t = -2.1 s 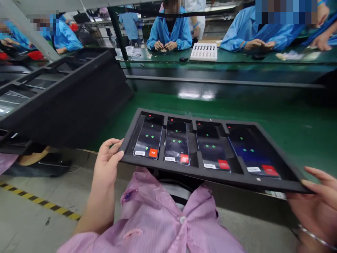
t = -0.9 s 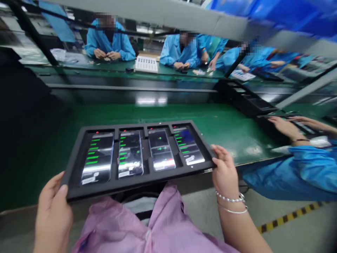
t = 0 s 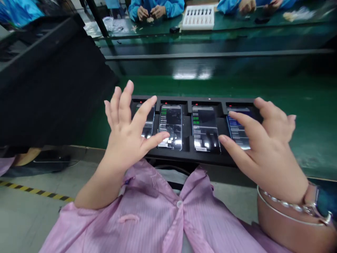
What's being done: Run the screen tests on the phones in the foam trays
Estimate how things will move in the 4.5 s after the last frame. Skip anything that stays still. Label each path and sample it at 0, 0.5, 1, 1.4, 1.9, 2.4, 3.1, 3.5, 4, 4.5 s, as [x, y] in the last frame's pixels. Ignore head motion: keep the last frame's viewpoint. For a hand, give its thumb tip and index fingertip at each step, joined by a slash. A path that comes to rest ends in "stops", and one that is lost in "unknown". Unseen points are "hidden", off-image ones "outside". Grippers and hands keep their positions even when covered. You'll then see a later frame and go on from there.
black foam tray: [192, 129] [192, 129] [192, 129] [192, 129] [192, 129] [192, 129] [192, 94] stops
blue-edged smartphone: [146, 121] [146, 121] [146, 121] [146, 121] [146, 121] [146, 121] [150, 90] [159, 90] stops
blue-edged smartphone: [240, 128] [240, 128] [240, 128] [240, 128] [240, 128] [240, 128] [230, 93] [224, 90] [223, 92] [223, 92]
left hand: [167, 132]/[156, 99] [166, 141]/[160, 124] [171, 142]/[162, 120] [170, 140]/[163, 117] [142, 133]/[129, 116] [141, 133]/[131, 115] [142, 136]/[129, 118] [143, 135]/[133, 121] [152, 124]/[152, 112] [149, 124]/[151, 112]
right hand: [223, 135]/[224, 113] [204, 144]/[207, 128] [197, 145]/[206, 118] [234, 142]/[246, 119] unknown

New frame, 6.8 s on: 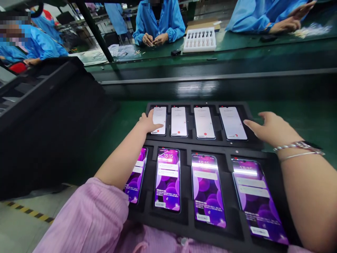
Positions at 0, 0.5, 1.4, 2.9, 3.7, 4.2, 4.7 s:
left hand: [161, 126]/[151, 109] [181, 136]/[182, 129] [157, 117]/[158, 109] [150, 202]/[148, 180] outside [161, 210]/[156, 186] [161, 205]/[152, 175]
right hand: [242, 120]/[254, 117] [217, 134]/[212, 131] [241, 119]/[232, 113] [219, 229]/[223, 205] outside [210, 225]/[214, 197] [204, 225]/[213, 190]

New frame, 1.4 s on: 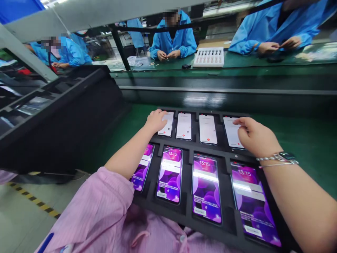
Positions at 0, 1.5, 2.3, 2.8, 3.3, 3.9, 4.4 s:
left hand: [165, 120]/[167, 113] [153, 192]/[153, 173] outside/[142, 240] [162, 201]/[160, 179] [164, 194]/[158, 167] [160, 193]/[157, 181] [160, 194]/[159, 182]
right hand: [242, 128]/[234, 123] [215, 221]/[220, 200] outside/[240, 252] [207, 219]/[213, 196] [201, 215]/[211, 187] [197, 221]/[202, 200] [196, 219]/[201, 196]

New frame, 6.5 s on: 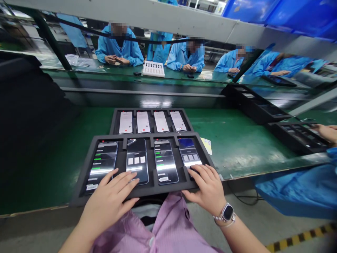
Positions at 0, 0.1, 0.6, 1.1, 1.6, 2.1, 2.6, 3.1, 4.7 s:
left hand: [137, 194]/[139, 181] [136, 194]/[138, 181] [136, 194]/[138, 181] [135, 194]/[138, 181] [140, 175]/[137, 155] [136, 174]/[132, 153] [135, 173]/[132, 155] [133, 173]/[131, 157] [94, 184]/[88, 170]
right hand: [183, 185]/[187, 171] [183, 186]/[188, 171] [182, 186]/[188, 171] [182, 186]/[187, 171] [181, 187]/[186, 171] [190, 174]/[190, 156] [189, 183]/[199, 156] [188, 185]/[191, 166] [189, 187]/[187, 171]

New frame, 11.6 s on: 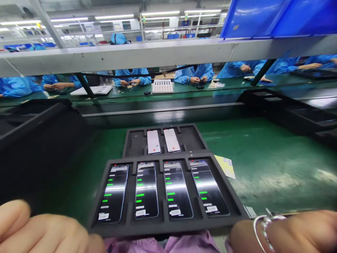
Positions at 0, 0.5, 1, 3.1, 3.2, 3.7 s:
blue-edged smartphone: hidden [126, 144] [146, 156] hidden hidden [42, 178]
blue-edged smartphone: hidden hidden [185, 151] hidden hidden [189, 139]

